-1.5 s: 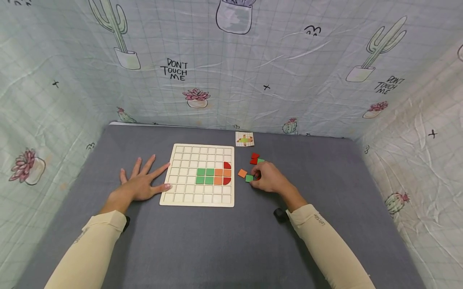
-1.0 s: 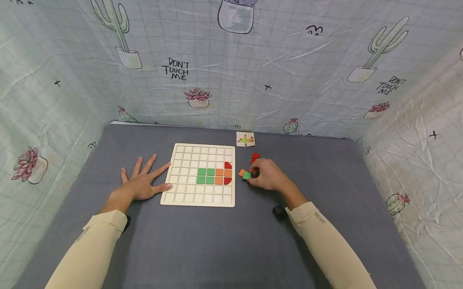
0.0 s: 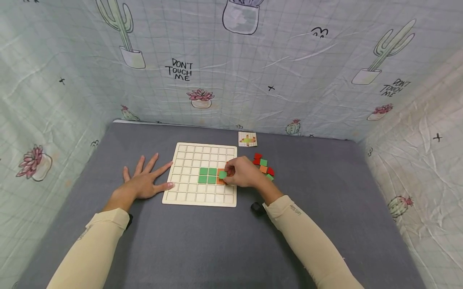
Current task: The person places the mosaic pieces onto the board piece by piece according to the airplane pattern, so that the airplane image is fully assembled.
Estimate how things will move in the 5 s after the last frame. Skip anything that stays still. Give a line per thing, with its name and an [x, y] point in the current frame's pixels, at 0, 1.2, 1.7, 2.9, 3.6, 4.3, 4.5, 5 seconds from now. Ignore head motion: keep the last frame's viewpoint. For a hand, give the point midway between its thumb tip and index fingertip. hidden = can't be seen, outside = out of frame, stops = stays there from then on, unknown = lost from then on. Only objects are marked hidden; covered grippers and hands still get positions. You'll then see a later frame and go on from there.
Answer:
green square tile: [223, 174] [202, 174] [197, 172] stops
right hand: [223, 178] [202, 176] [198, 174] [195, 172] [199, 167] [245, 166] [259, 168] [269, 178]

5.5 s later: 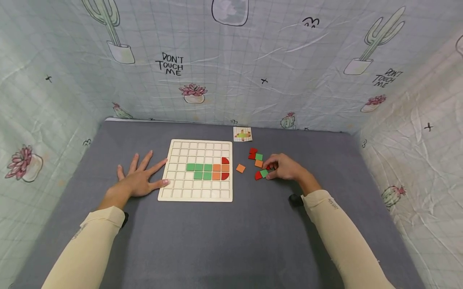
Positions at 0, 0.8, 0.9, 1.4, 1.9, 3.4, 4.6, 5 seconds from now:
green square tile: [264, 173] [264, 169] [263, 169] [252, 169] [236, 169] [192, 171] [189, 174] [189, 175]
right hand: [263, 175] [263, 173] [262, 173] [250, 173] [234, 173] [190, 173] [187, 176] [188, 172]

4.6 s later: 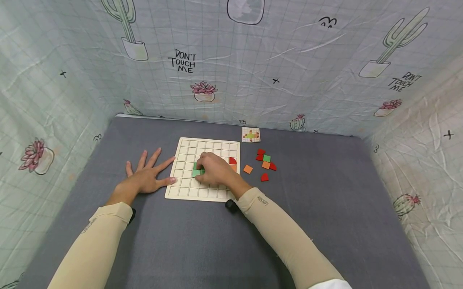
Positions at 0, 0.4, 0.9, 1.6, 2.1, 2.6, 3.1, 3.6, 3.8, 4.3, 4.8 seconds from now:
green square tile: [267, 158] [267, 158] [267, 158] [267, 158] [268, 158] [267, 158] [267, 159] [255, 157] [248, 159] [235, 163] [223, 165]
right hand: [194, 175] [195, 171] [225, 151] [269, 150] [267, 159] [266, 160] [266, 160] [254, 160] [247, 162] [234, 166] [222, 168]

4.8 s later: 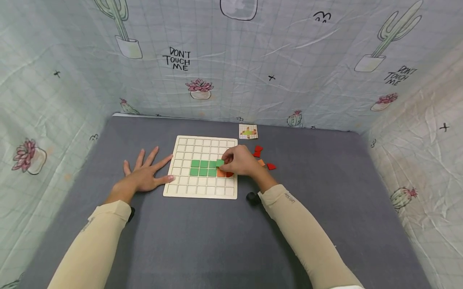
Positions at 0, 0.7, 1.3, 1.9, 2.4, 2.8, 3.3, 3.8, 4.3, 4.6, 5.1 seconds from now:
green square tile: [220, 163] [204, 166] [192, 167] [185, 169] stops
right hand: [219, 166] [203, 169] [192, 169] [184, 171] [185, 172] [184, 173] [183, 173] [195, 165] [248, 152] [260, 155] [256, 154]

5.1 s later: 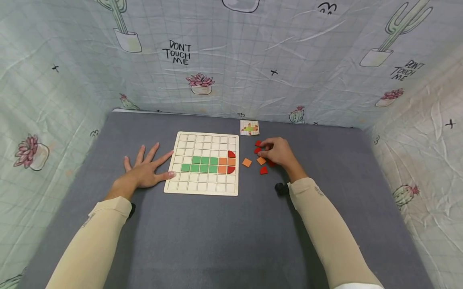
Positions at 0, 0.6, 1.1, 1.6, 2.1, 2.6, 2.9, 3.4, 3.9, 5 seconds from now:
red quarter-circle tile: [258, 150] [259, 151] [252, 151] [241, 151] [223, 153] [212, 156] [207, 157] [200, 160] [196, 160] [187, 159]
right hand: [258, 151] [259, 153] [252, 153] [240, 154] [223, 156] [212, 158] [207, 159] [200, 162] [195, 163] [185, 162]

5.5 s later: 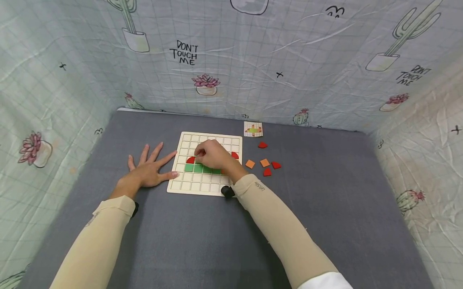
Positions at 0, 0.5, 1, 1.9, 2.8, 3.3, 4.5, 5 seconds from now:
red quarter-circle tile: [267, 173] [267, 173] [267, 173] [267, 173] [237, 169] [220, 167] [186, 165] [178, 165]
right hand: [194, 159] [239, 164] [268, 174] [267, 174] [239, 171] [221, 169] [186, 167] [179, 166]

